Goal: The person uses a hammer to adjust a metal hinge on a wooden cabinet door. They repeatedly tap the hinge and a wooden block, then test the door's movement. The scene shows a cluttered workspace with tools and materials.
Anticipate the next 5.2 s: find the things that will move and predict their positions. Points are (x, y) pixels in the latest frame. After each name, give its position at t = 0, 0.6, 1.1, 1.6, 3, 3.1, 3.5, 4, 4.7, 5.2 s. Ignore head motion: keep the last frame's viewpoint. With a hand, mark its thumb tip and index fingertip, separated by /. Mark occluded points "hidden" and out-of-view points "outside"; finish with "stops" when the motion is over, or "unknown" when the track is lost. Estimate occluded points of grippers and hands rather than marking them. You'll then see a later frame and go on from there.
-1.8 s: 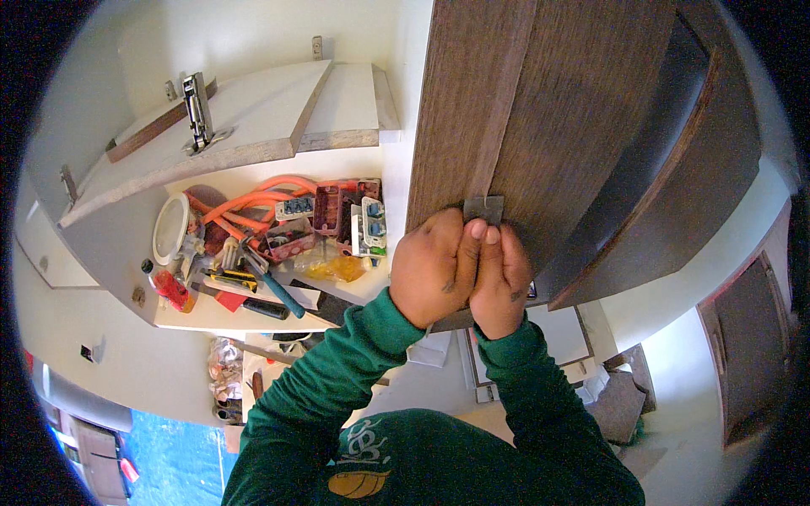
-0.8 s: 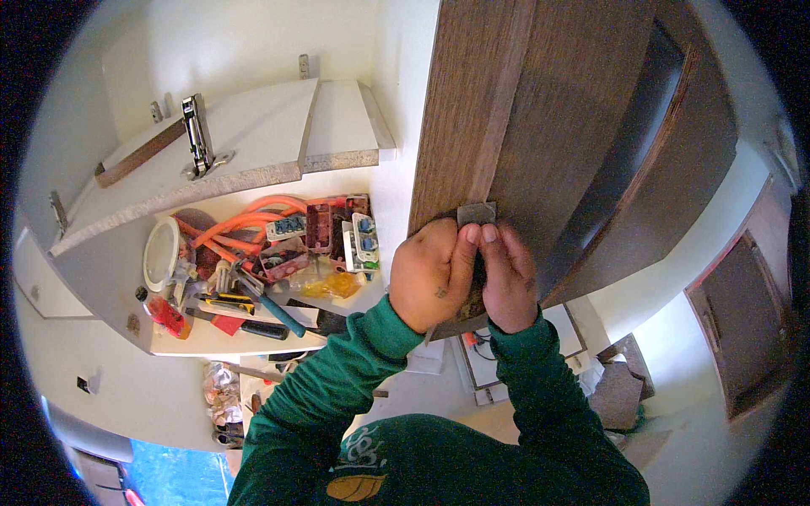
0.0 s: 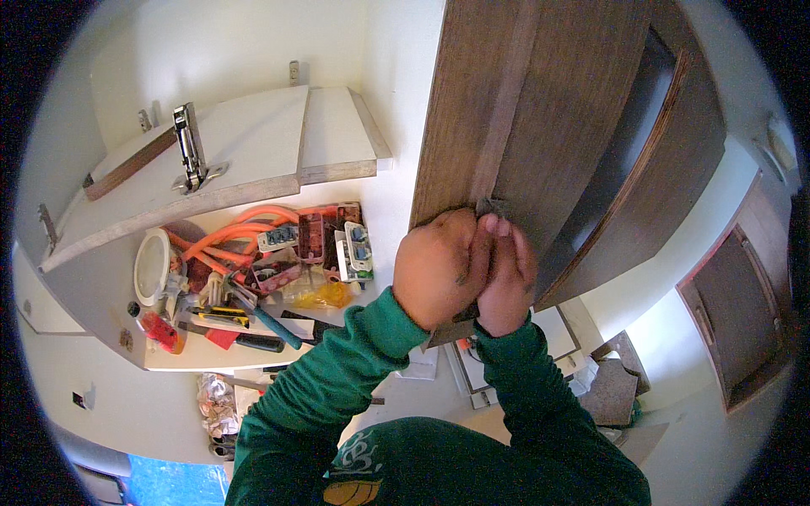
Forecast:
flat metal scraper blade: (490, 210) (478, 210) (488, 193) (486, 196) (489, 196) (493, 193) (506, 190) (504, 184) (498, 170) (500, 172)
left hand: (488, 224)/(470, 238) (476, 225)/(458, 239) (492, 212)/(471, 227) (487, 208)/(465, 227) (484, 213)/(459, 222) (486, 212)/(460, 220) (499, 205)/(476, 213) (491, 198)/(469, 208) (493, 188)/(469, 199) (496, 190)/(473, 205)
right hand: (483, 243)/(490, 219) (493, 221)/(479, 229) (495, 226)/(499, 206) (502, 216)/(491, 227) (495, 213)/(486, 226) (497, 211)/(485, 225) (510, 207)/(493, 219) (508, 203)/(496, 211) (509, 193)/(499, 207) (513, 196)/(502, 207)

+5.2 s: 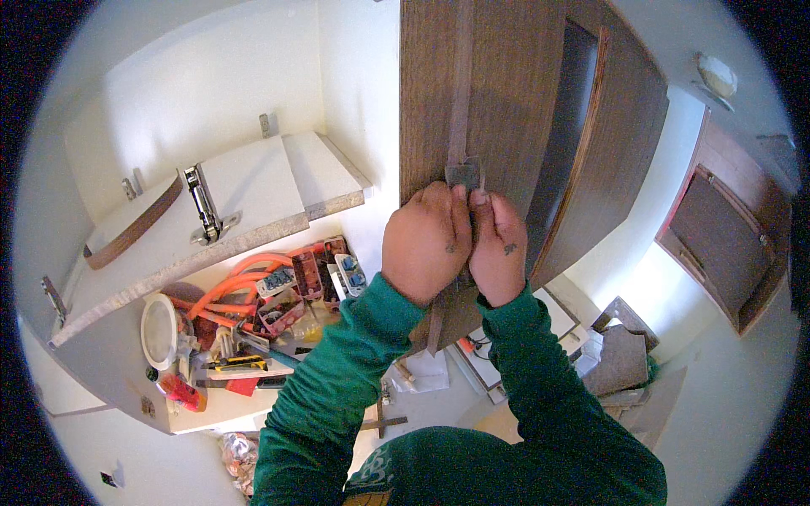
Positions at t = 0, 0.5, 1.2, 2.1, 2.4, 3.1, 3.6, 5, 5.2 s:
flat metal scraper blade: (463, 177) (459, 181) (459, 176) (460, 162) (477, 134) (459, 145) hidden (338, 346) (339, 348)
left hand: (463, 192)/(448, 209) (462, 195)/(448, 213) (460, 188)/(448, 208) (465, 175)/(448, 194) (480, 148)/(461, 166) (463, 158)/(448, 180) (500, 201)/(484, 203) (327, 351)/(338, 356) (328, 354)/(344, 364)
right hand: (479, 194)/(472, 205) (478, 193)/(472, 205) (478, 190)/(470, 202) (477, 178)/(469, 188) (489, 158)/(477, 170) (479, 160)/(469, 171) (511, 194)/(507, 180) (524, 431)/(533, 435) (522, 429)/(529, 436)

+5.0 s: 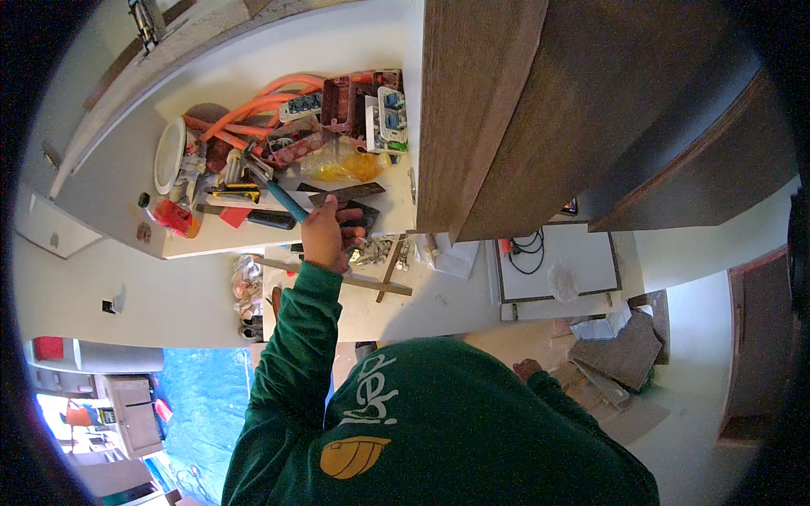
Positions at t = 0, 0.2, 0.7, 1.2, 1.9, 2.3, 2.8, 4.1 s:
wooden hand plane: (276, 301) (276, 301) (276, 301) (276, 301) (276, 301) (276, 301) (276, 301) (278, 321)
left hand: (331, 197)/(344, 205) (332, 200)/(347, 217) (360, 248)/(373, 266) (385, 281)/(389, 291) (390, 306)/(388, 306) (332, 411)/(332, 415) (328, 367)/(331, 376) (298, 349)/(312, 351)
right hand: (510, 366)/(516, 376) (510, 363)/(512, 373) (499, 351)/(507, 360) (490, 341)/(494, 347) (506, 331)/(510, 334) (500, 341)/(504, 343) (499, 353)/(505, 353) (343, 330)/(350, 343)

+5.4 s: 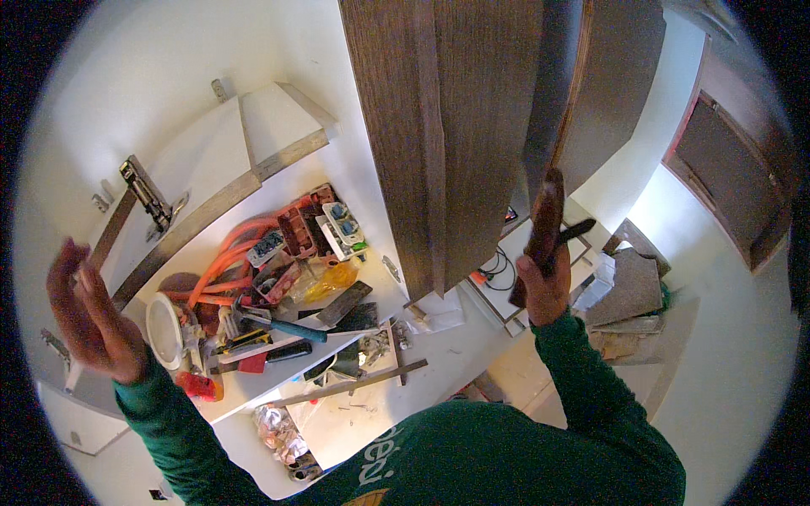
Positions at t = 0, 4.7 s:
wooden hand plane: (542, 235) (474, 94)
left hand: (81, 275)/(71, 245) (81, 256)/(69, 224)
right hand: (519, 258)/(536, 233) (436, 128)/(479, 118)

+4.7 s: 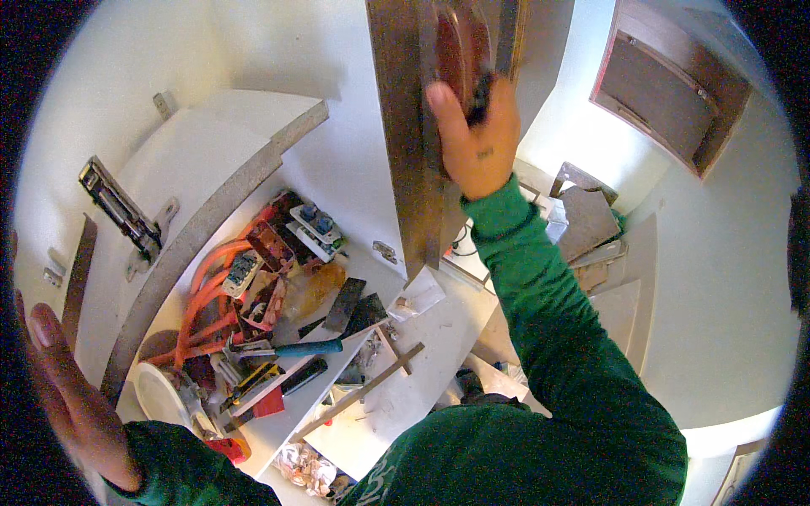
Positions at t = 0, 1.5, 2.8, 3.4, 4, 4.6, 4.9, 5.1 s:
wooden hand plane: (461, 57) (562, 203) (379, 380) (331, 431) (321, 464) (278, 490) (286, 489) (285, 493)
claw hammer with teal handle: (291, 350) (291, 350) (291, 350) (291, 350) (291, 350) (285, 330) (282, 327) (272, 334)
right hand: (436, 90)/(467, 79) (612, 170)/(536, 161) (397, 398)/(371, 360) (321, 443)/(335, 421) (283, 427)/(346, 451) (301, 336)/(303, 318) (297, 338)/(293, 321) (288, 339)/(282, 323)

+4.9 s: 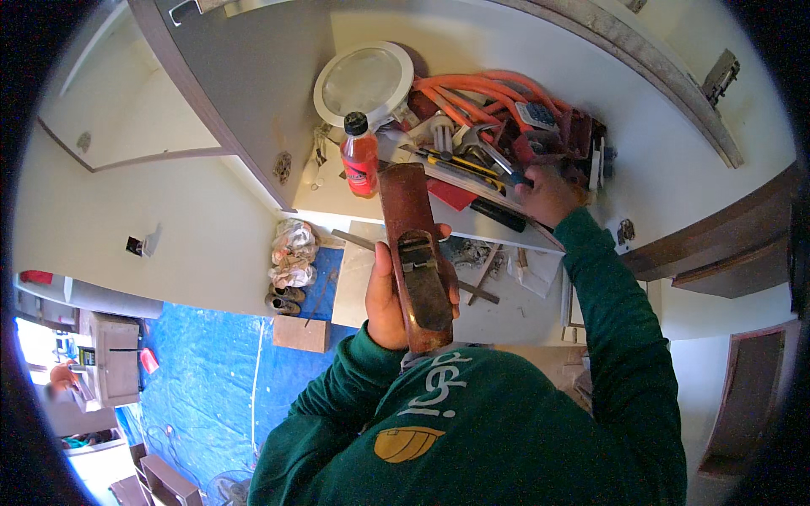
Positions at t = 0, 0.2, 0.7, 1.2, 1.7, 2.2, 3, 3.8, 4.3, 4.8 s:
wooden hand plane: (415, 257) (410, 258) (438, 254) (466, 280) (448, 241) (473, 225) (499, 295) (533, 285) (519, 194) (538, 190)
claw hammer with teal handle: (511, 172) (512, 167) (558, 277) (613, 265) (582, 292) (531, 340) (580, 263) (594, 225) (610, 331) (556, 325)
left hand: (368, 243)/(443, 229) (366, 242)/(441, 229) (392, 227)/(474, 233) (439, 244)/(499, 285) (406, 219)/(472, 211) (430, 201)/(489, 196) (541, 329)/(514, 245) (510, 238)/(547, 276) (481, 161)/(528, 175) (502, 157)/(547, 171)
right hand: (517, 191)/(525, 179) (524, 183)/(530, 171) (545, 297)/(549, 296) (581, 278)/(566, 283) (558, 308)/(541, 307) (520, 338)/(511, 343) (583, 248)/(547, 257) (583, 211)/(567, 229) (585, 338)/(566, 320) (546, 338)/(531, 326)

